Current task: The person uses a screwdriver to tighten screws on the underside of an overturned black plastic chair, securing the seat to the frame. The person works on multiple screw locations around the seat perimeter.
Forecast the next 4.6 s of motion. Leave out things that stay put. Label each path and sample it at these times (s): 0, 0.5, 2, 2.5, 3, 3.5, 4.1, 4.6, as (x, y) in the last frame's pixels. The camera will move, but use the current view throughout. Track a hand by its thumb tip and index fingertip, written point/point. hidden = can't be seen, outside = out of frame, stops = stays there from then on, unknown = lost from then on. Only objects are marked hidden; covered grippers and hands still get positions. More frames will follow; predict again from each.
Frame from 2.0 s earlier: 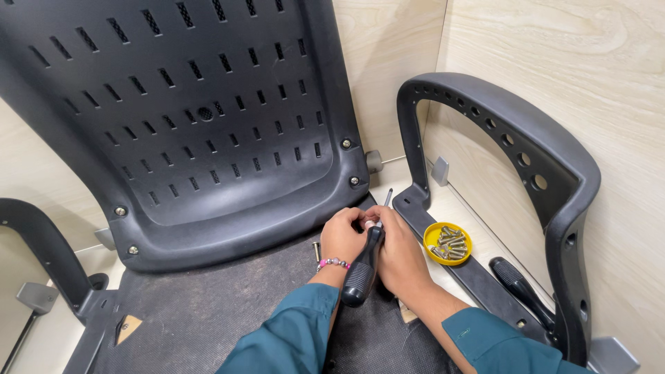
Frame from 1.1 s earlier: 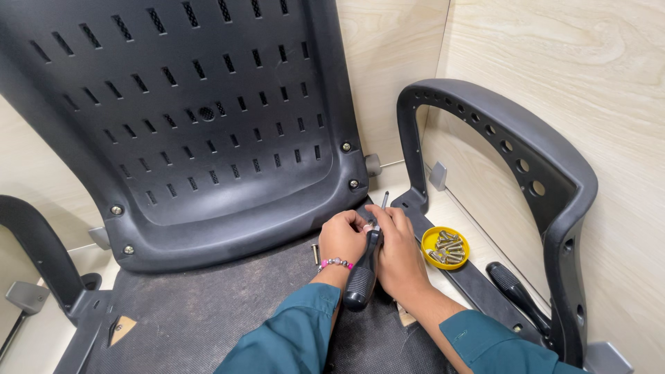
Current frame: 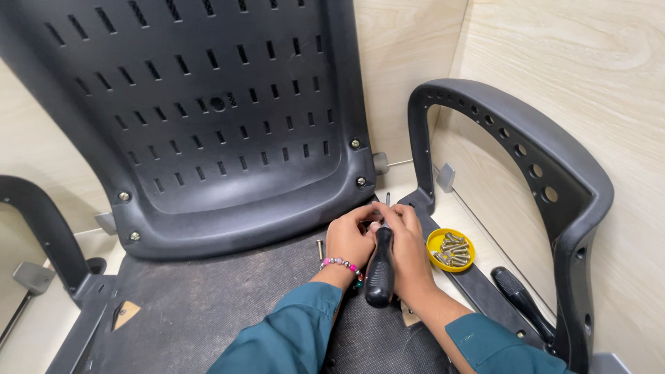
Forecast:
black-handled screwdriver: (382, 258) (427, 255) (385, 160) (384, 152) (383, 159) (391, 158) (386, 157) (374, 158)
left hand: (376, 224)/(376, 207) (386, 229)/(373, 225) (383, 221)/(381, 218) (388, 231)/(381, 220) stops
right hand: (373, 227)/(375, 206) (403, 213)/(403, 204) (375, 191)/(377, 165) (384, 172)/(385, 152) (373, 173)/(372, 158) (414, 151)/(382, 173) (405, 140)/(376, 169) (396, 145)/(366, 168)

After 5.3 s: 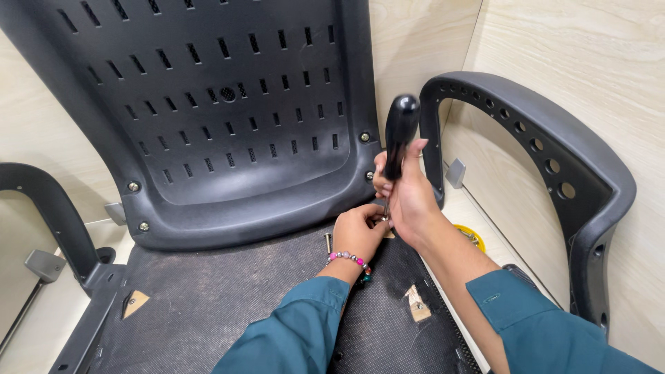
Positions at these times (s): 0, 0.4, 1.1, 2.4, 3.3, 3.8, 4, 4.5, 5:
black-handled screwdriver: (396, 153) (389, 148) (391, 151) (400, 149) (399, 149) (415, 155) (409, 150) (397, 144) (439, 172)
right hand: (425, 139)/(383, 171) (411, 134)/(379, 164) (413, 134)/(380, 172) (421, 138)/(386, 165) (418, 138)/(380, 163) (413, 146)/(398, 179) (436, 145)/(396, 167) (413, 137)/(384, 169) (412, 175)/(417, 174)

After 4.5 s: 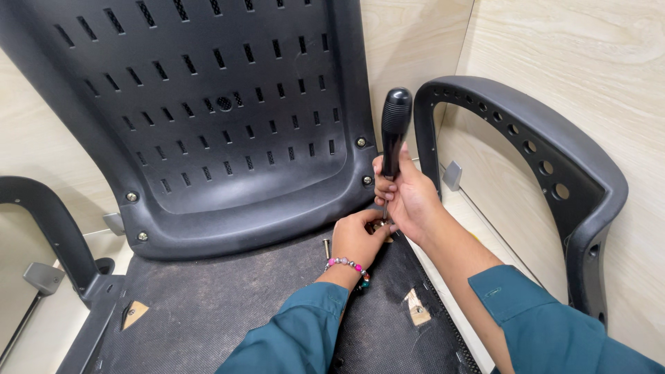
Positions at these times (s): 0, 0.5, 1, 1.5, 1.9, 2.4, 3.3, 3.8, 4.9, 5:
black-handled screwdriver: (392, 149) (434, 176) (408, 233) (385, 237) (382, 241) (383, 240) (410, 232) (406, 230) (425, 224) (456, 223)
long metal screw: (383, 222) (384, 223) (382, 223) (379, 222) (379, 223) (379, 223) (360, 208) (366, 231) (371, 242) hidden
left hand: (394, 228)/(385, 220) (389, 224)/(387, 216) (389, 218)/(383, 216) (384, 219)/(381, 215) (383, 223)/(380, 218) (384, 224)/(383, 209) (365, 202)/(362, 208) (372, 229)/(374, 232) (378, 245)/(376, 236) (378, 245)/(377, 238)
right hand: (407, 141)/(380, 174) (407, 179)/(412, 178) (387, 216)/(388, 198) (379, 239)/(384, 212) (382, 236)/(384, 215) (381, 242)/(387, 220) (397, 211)/(407, 203) (393, 214)/(401, 202) (406, 203)/(409, 195) (429, 198)/(425, 196)

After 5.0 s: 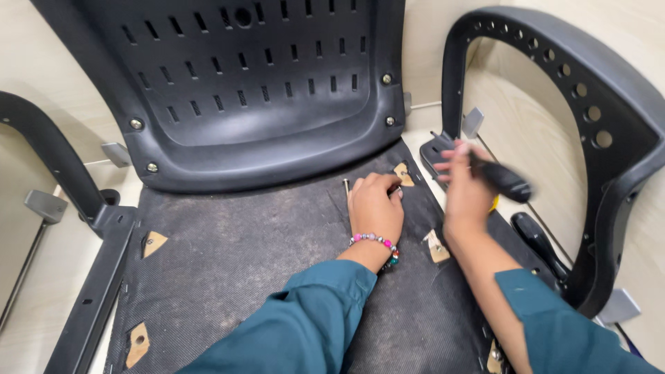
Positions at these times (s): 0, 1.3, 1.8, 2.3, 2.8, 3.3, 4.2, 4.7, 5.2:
black-handled screwdriver: (486, 171) (408, 232) (418, 181) (421, 178) (430, 172) (427, 174) (426, 181) (423, 183) (430, 186)
left hand: (400, 191)/(400, 183) (331, 215)/(326, 203) (421, 165)/(401, 175) (430, 171)/(391, 161) (433, 163)/(412, 158) (430, 168)/(402, 158) (439, 180)/(421, 185) (427, 178)/(420, 183) (432, 187)/(412, 184)
right hand: (463, 143)/(454, 142) (381, 210)/(397, 196) (398, 176)/(409, 154) (398, 169)/(413, 151) (463, 186)/(439, 201) (473, 184)/(426, 213) (449, 200)/(429, 220) (453, 200)/(425, 212) (456, 197)/(439, 211)

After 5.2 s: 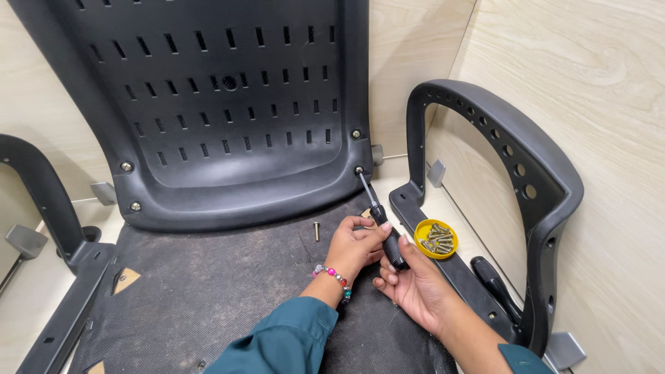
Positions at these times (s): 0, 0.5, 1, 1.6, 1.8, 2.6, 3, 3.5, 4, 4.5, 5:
black-handled screwdriver: (384, 224) (380, 225) (378, 227) (375, 227) (377, 227) (373, 227) (372, 230) (370, 225) stops
round-headed metal screw: (359, 170) (357, 170) (358, 171) (360, 169) (361, 169) (362, 170) (366, 170) (371, 168) (379, 165) stops
left hand: (386, 225)/(371, 222) (372, 220)/(365, 220) (372, 222)/(368, 219) (370, 222)/(363, 217) (372, 217)/(367, 214) (367, 218)/(375, 223) (368, 221)/(367, 223) (369, 216)/(368, 226) (366, 214)/(377, 220) (373, 211)/(368, 217) (364, 207)/(373, 215)
right hand: (404, 235)/(391, 247) (400, 237)/(385, 237) (400, 243)/(384, 239) (398, 243)/(381, 232) (399, 239)/(383, 238) (396, 242)/(382, 233) (402, 244)/(386, 238) (383, 235)/(377, 233) (386, 232)/(380, 224) stops

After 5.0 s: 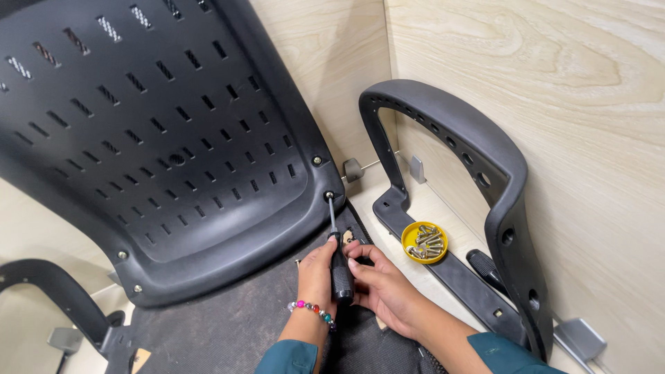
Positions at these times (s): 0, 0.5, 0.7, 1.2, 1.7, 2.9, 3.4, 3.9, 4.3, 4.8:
black-handled screwdriver: (338, 253) (335, 249) (336, 254) (341, 254) (342, 249) (342, 252) (347, 253) (364, 258) (365, 254) (367, 253)
round-headed metal screw: (329, 195) (322, 193) (322, 195) (318, 196) (323, 194) (321, 184) (321, 184) hidden hidden hidden
left hand: (330, 239)/(344, 243) (324, 238)/(344, 237) (325, 235)/(333, 242) (331, 233)/(335, 234) (344, 219)/(330, 223) (329, 225)/(325, 190) (332, 222)/(325, 191) (323, 195)/(325, 186) (327, 194)/(328, 187) (333, 191)/(331, 187)
right hand: (353, 260)/(349, 257) (350, 264)/(345, 247) (348, 268)/(342, 250) (356, 254)/(343, 252) (355, 252)/(343, 256) (357, 249)/(335, 259) (342, 252)/(345, 260) (350, 262)/(353, 260) (351, 255)/(354, 254) (353, 253)/(355, 253)

